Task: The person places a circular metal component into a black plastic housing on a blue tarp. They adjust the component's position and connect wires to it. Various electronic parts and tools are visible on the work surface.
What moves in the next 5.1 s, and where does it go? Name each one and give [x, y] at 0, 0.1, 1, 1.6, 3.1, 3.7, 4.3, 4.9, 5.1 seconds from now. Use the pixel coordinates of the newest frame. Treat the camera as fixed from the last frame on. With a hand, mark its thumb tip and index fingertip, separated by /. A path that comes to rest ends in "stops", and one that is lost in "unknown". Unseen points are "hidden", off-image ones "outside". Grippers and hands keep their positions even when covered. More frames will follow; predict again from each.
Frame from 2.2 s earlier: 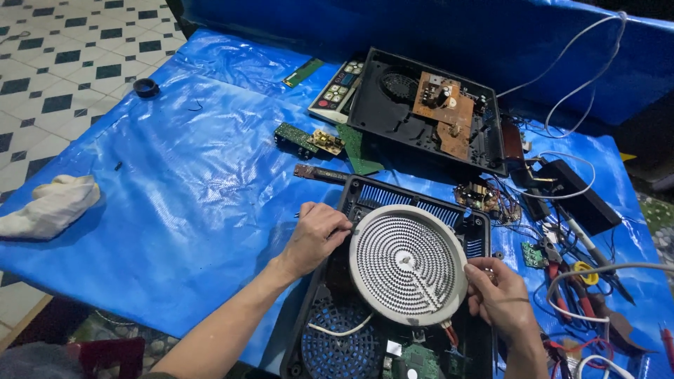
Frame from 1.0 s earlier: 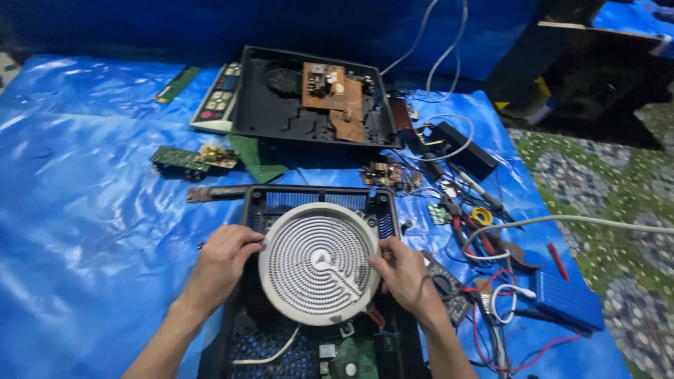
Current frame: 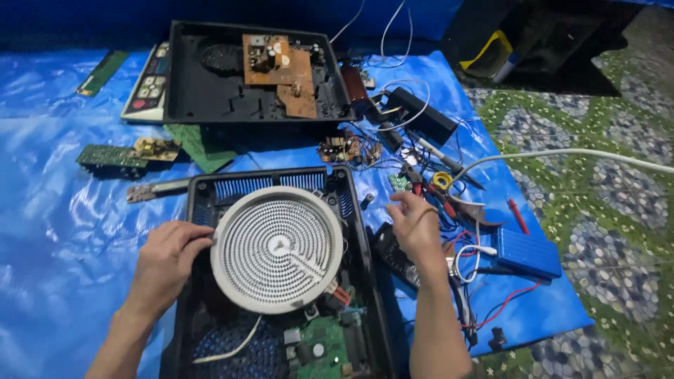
right hand: [389, 203]/[389, 199] [381, 201]/[384, 185] [364, 200]/[365, 192] [327, 182]/[324, 178] [319, 185]/[313, 183] [317, 188]/[319, 188] [317, 230]/[328, 220] [321, 222]/[334, 232] [321, 221]/[332, 230]

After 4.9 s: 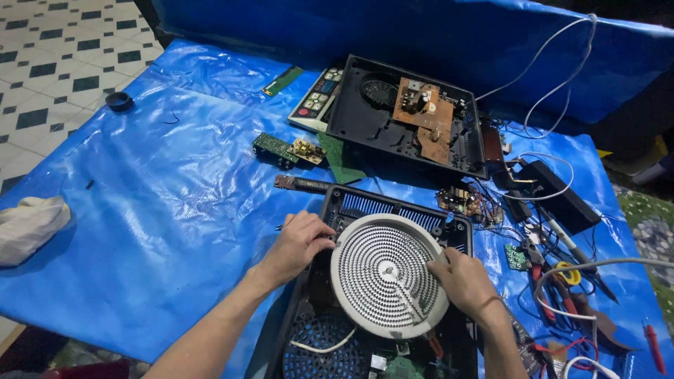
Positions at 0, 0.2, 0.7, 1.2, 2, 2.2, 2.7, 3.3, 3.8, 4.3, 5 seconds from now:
left hand: [335, 244]/[332, 236] [331, 242]/[337, 236] [329, 243]/[339, 234] [334, 244]/[336, 237] [335, 243]/[337, 240] [333, 243]/[339, 240] [329, 245]/[339, 241] [331, 247]/[331, 240] [328, 247]/[333, 239] [327, 238]/[335, 230] [422, 239]/[425, 231]
right hand: [428, 262]/[438, 277] [429, 261]/[436, 275] [429, 260]/[441, 276] [430, 265]/[439, 282] [430, 264]/[438, 280] [430, 263]/[440, 278] [430, 263]/[439, 278] [440, 257]/[448, 253] [435, 228]/[432, 237] [433, 227]/[437, 238] [446, 242]/[437, 241]

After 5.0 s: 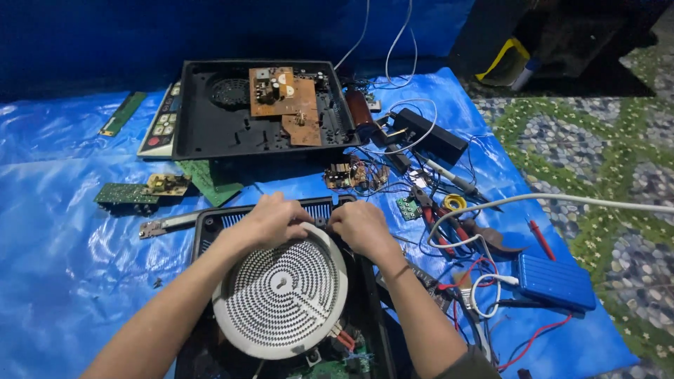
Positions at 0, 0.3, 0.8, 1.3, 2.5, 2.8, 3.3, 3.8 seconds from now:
right hand: [335, 226]/[329, 227] [332, 225]/[323, 225] [314, 224]/[309, 221] [323, 222]/[317, 217] [312, 227]/[310, 223] [312, 227]/[311, 224] [309, 228]/[316, 220] [309, 229]/[317, 220]

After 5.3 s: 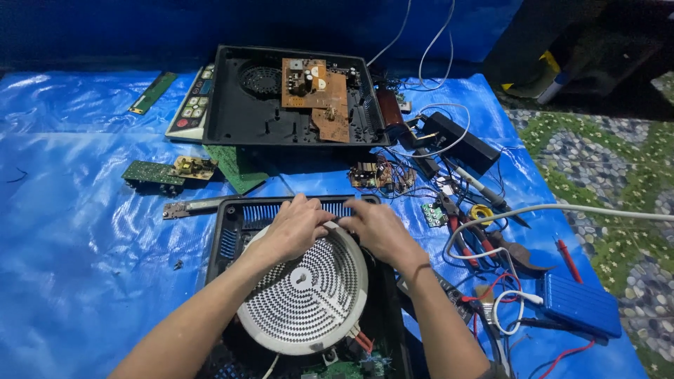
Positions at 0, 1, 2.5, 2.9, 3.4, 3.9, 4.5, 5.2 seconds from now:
left hand: [327, 233]/[332, 224] [327, 231]/[339, 220] [302, 365]/[311, 344] [302, 366]/[311, 344] [302, 366]/[311, 344] [303, 366]/[310, 345] [306, 360]/[308, 343] [307, 361]/[311, 345]
right hand: [341, 224]/[340, 215] [361, 210]/[358, 199] [332, 366]/[332, 359] [328, 365]/[339, 371] [335, 360]/[336, 363] [331, 364]/[322, 355] [330, 362]/[324, 360] [326, 359]/[339, 349]

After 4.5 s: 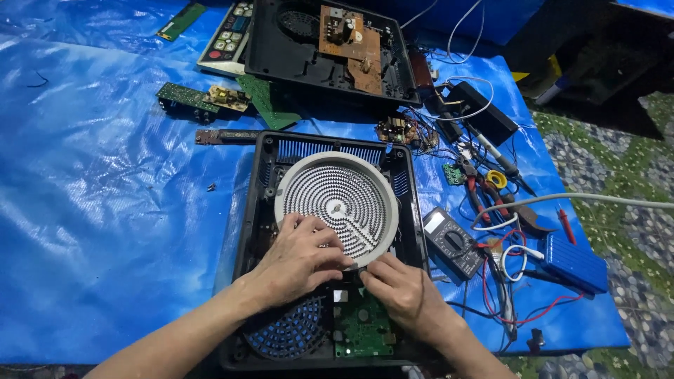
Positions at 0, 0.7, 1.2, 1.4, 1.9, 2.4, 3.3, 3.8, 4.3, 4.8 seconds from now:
left hand: [343, 279]/[347, 264] [346, 277]/[350, 264] [343, 279]/[350, 262] [344, 278]/[351, 263] [344, 276]/[350, 262] [326, 275]/[363, 269] [340, 266]/[360, 256] [339, 268]/[356, 258] [339, 263]/[349, 263] [337, 273]/[358, 262]
right hand: [370, 278]/[364, 276] [359, 281]/[372, 274] [358, 278]/[376, 291] [359, 278]/[368, 274] [356, 278]/[377, 285] [369, 280]/[374, 283] [386, 252]/[389, 254] [381, 265]/[384, 264] [365, 277]/[367, 280] [395, 267]/[404, 245]

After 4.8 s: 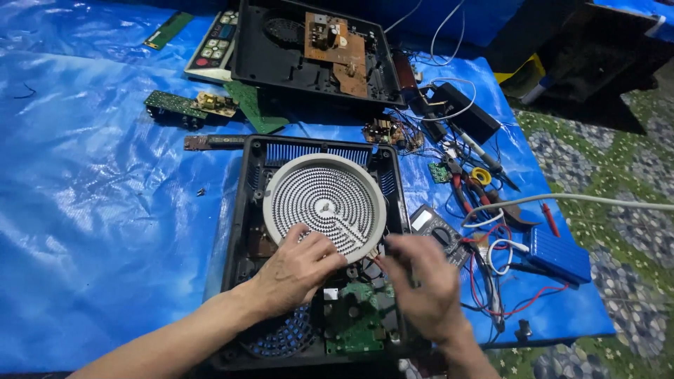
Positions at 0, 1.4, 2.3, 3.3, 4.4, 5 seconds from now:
small dark screw: [200, 192] [200, 192] [200, 192] [200, 192] [219, 173] [257, 190]
left hand: [327, 271]/[346, 259] [278, 191]/[274, 179] [325, 265]/[324, 246] [198, 165]/[200, 164] [222, 179]/[221, 172] [253, 190]/[257, 189]
right hand: [381, 262]/[389, 240] [371, 217]/[380, 222] [435, 157]/[429, 153] [426, 165]/[424, 165] [409, 174]/[406, 174] [408, 174]/[405, 174]

